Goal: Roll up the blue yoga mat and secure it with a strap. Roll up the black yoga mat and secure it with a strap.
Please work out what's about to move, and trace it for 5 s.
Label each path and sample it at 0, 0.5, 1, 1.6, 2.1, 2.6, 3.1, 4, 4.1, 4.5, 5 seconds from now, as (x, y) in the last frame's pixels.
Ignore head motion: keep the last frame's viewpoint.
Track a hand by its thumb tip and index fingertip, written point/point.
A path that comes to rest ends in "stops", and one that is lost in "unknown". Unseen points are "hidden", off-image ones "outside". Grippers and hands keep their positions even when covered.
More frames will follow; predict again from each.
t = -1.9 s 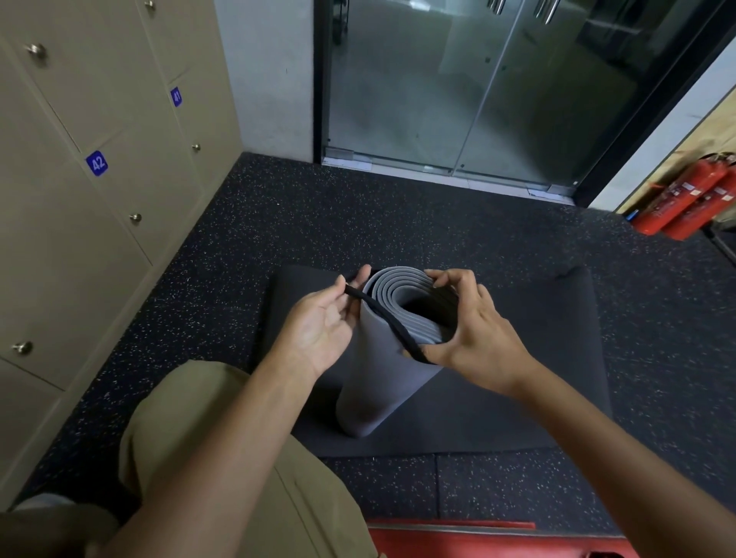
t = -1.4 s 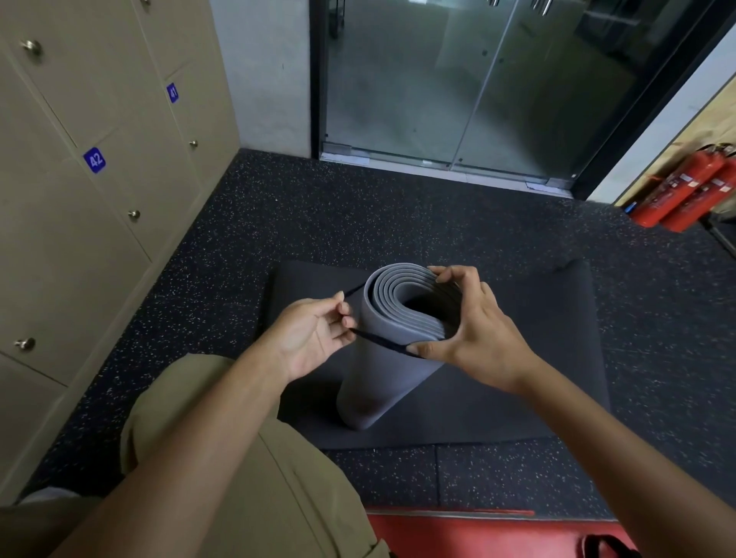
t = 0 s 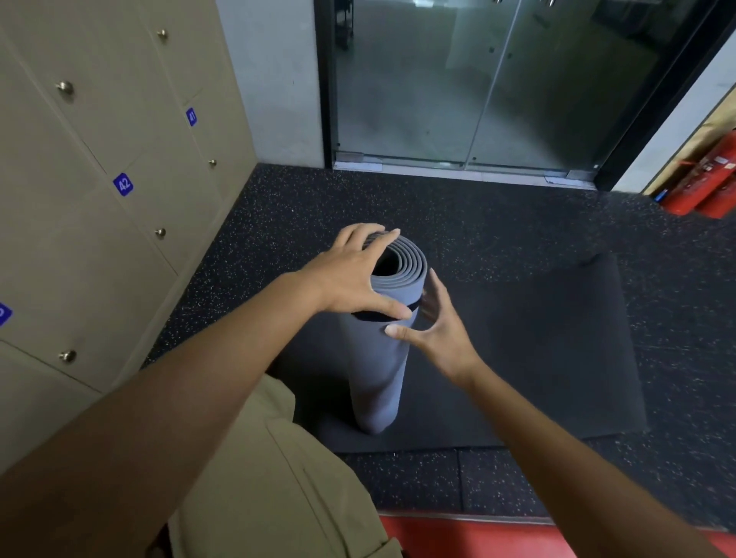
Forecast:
blue yoga mat: (379, 343) (342, 319) (164, 287) (41, 404) (58, 398) stops
black elastic strap: (379, 316) (320, 278) (93, 254) outside outside stops
black elastic strap: hidden hidden hidden hidden hidden outside outside outside outside (435, 404) (305, 357)
left hand: (407, 314)/(395, 228) (351, 264)/(330, 193) (132, 226)/(74, 161) outside (79, 312)/(73, 298) (352, 362)/(348, 358) (372, 395)/(363, 397) (363, 417)/(356, 420) (365, 419)/(359, 422) (286, 371)/(282, 371) (226, 337)/(224, 341)
right hand: (381, 333)/(425, 269) (373, 309)/(394, 264) (307, 275)/(312, 249) (229, 287)/(232, 267) (263, 304)/(265, 286) (497, 419)/(495, 408) outside/(614, 537) outside (610, 533)/(611, 531) (438, 351)/(448, 378) (313, 332)/(307, 346)

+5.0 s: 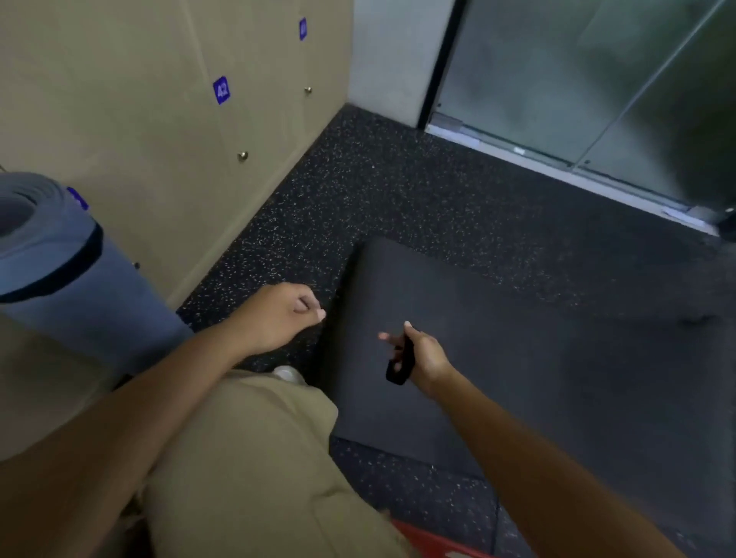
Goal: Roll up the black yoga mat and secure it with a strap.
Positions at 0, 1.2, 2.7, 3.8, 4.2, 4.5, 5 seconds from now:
black elastic strap: (400, 360) (390, 379) (631, 205) outside (363, 241) (248, 365) (703, 521)
black yoga mat: (529, 385) (482, 379) (596, 317) (487, 216) (289, 299) (437, 295) (402, 355)
left hand: (326, 315)/(321, 318) (302, 339)/(298, 343) (501, 251)/(481, 262) (277, 6)/(294, 90) outside (100, 487)/(103, 450) (235, 536)/(198, 530)
right hand: (406, 327)/(395, 341) (362, 364)/(388, 383) (544, 202)/(560, 217) (636, 139)/outside (300, 331)/(351, 300) (227, 421)/(271, 396) (503, 510)/(543, 416)

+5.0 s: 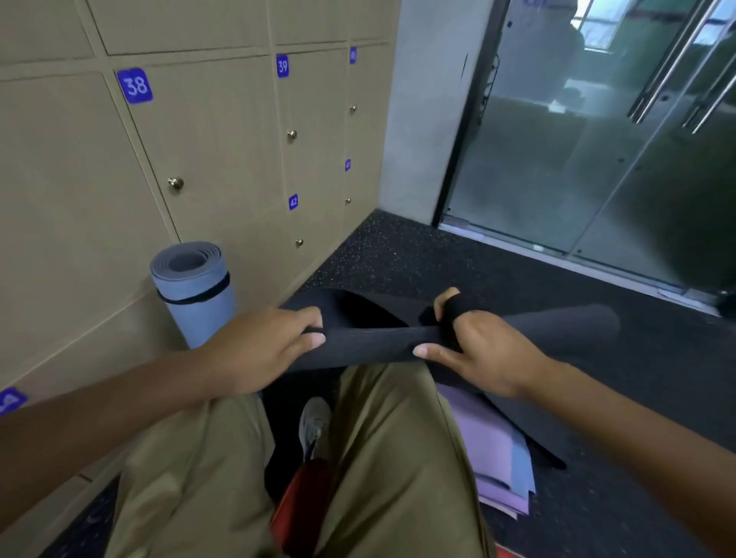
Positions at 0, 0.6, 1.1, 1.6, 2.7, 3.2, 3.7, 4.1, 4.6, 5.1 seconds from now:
black elastic strap: (455, 311) (489, 222) (480, 335) (470, 473) (438, 538) outside outside outside outside outside
black yoga mat: (397, 343) (397, 293) (362, 347) (369, 465) (364, 460) (361, 465) (356, 466) (349, 458) (354, 461) (343, 450)
left hand: (323, 331)/(306, 344) (277, 232)/(262, 243) (146, 300)/(131, 313) (184, 470)/(170, 479) (201, 501)/(203, 516) (211, 494)/(267, 496) (246, 509)/(261, 492) (268, 553)/(260, 502) (276, 546)/(253, 541) (285, 497)/(249, 524)
right hand: (417, 346)/(442, 324) (460, 260)/(495, 247) (441, 366)/(490, 324) (460, 485)/(458, 480) outside/(364, 479) outside (456, 530)/(425, 487) (418, 525)/(432, 471) (409, 533)/(422, 513) (403, 497)/(409, 503)

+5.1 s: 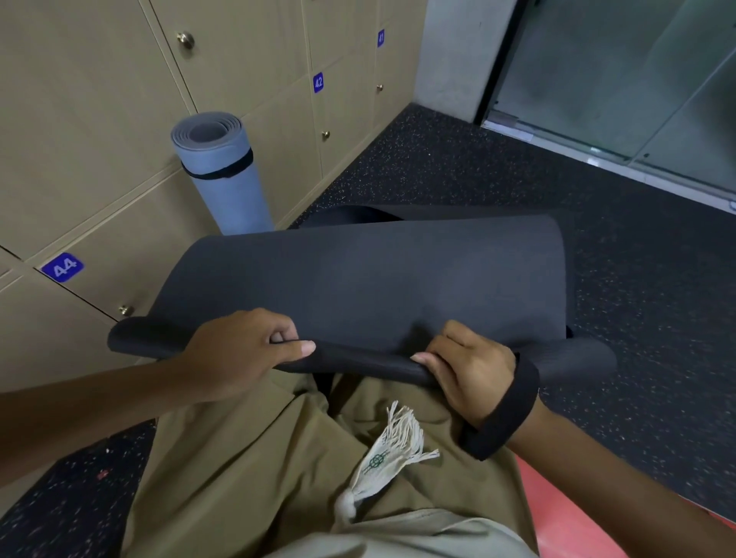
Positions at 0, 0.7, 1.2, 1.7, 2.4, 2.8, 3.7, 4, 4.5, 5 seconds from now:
black elastic strap: (508, 408) (492, 363) (514, 377) (505, 339) (510, 324) (504, 337) (498, 305) (498, 311) (483, 278) (476, 290)
black yoga mat: (368, 305) (361, 295) (363, 293) (370, 287) (368, 279) (367, 273) (365, 257) (368, 252) (359, 248) (363, 240)
left hand: (314, 340)/(282, 359) (311, 334)/(304, 325) (315, 341)/(294, 344) (318, 321)/(305, 312) (315, 325)/(302, 319) (318, 303)/(300, 305) (310, 283)/(309, 284) (309, 271)/(308, 270) (313, 266)/(304, 255) (313, 237)/(311, 243)
right hand: (425, 343)/(429, 356) (409, 305)/(439, 317) (413, 335)/(428, 324) (410, 315)/(415, 305) (410, 312)/(422, 292) (410, 301)/(422, 286) (411, 279)/(419, 259) (407, 276)/(416, 257) (402, 246)/(405, 247) (397, 250)/(405, 232)

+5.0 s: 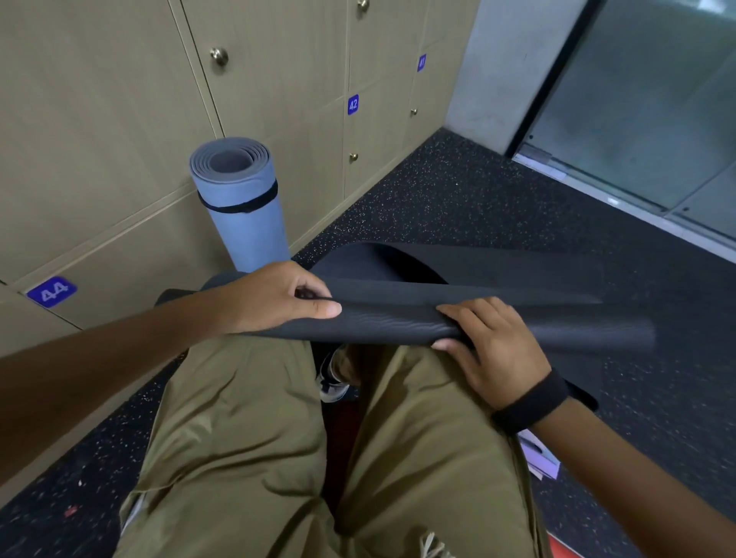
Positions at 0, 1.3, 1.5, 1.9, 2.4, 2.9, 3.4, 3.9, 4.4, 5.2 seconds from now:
black elastic strap: (532, 403) (504, 342) (506, 309) (497, 305) (514, 239) (676, 292) (604, 483) (563, 457) (562, 449) (540, 376)
black yoga mat: (397, 316) (400, 284) (397, 274) (400, 264) (408, 214) (457, 211) (409, 365) (395, 381) (398, 361) (397, 334)
left hand: (340, 310)/(335, 314) (354, 273)/(341, 265) (358, 285)/(333, 246) (363, 286)/(329, 253) (371, 235)/(348, 193) (388, 234)/(345, 163) (343, 422)/(313, 370) (354, 435)/(339, 365) (359, 392)/(327, 368) (367, 366)/(336, 322)
right hand: (437, 335)/(445, 309) (421, 289)/(434, 278) (422, 272)/(433, 270) (411, 280)/(420, 249) (431, 226)/(457, 185) (502, 244)/(545, 176) (448, 409)/(470, 331) (434, 429)/(441, 362) (425, 414)/(436, 335) (427, 356)/(419, 310)

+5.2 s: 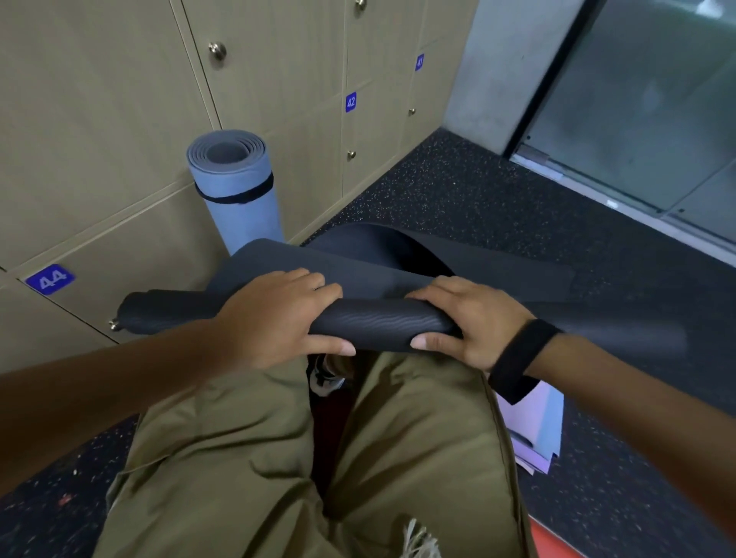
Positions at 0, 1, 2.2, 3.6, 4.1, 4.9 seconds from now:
black elastic strap: (522, 359) (507, 308) (490, 282) (642, 349) (538, 468) (538, 435)
black yoga mat: (385, 319) (388, 291) (384, 251) (352, 252) (336, 407) (357, 380)
left hand: (355, 348)/(327, 308) (357, 317)/(341, 270) (348, 271)/(333, 230) (235, 323)/(195, 217) (245, 491)/(228, 413) (276, 421)/(275, 367)
right hand: (413, 338)/(408, 297) (417, 293)/(411, 282) (409, 276)/(417, 229) (438, 322)/(473, 207) (397, 480)/(390, 373) (408, 427)/(408, 351)

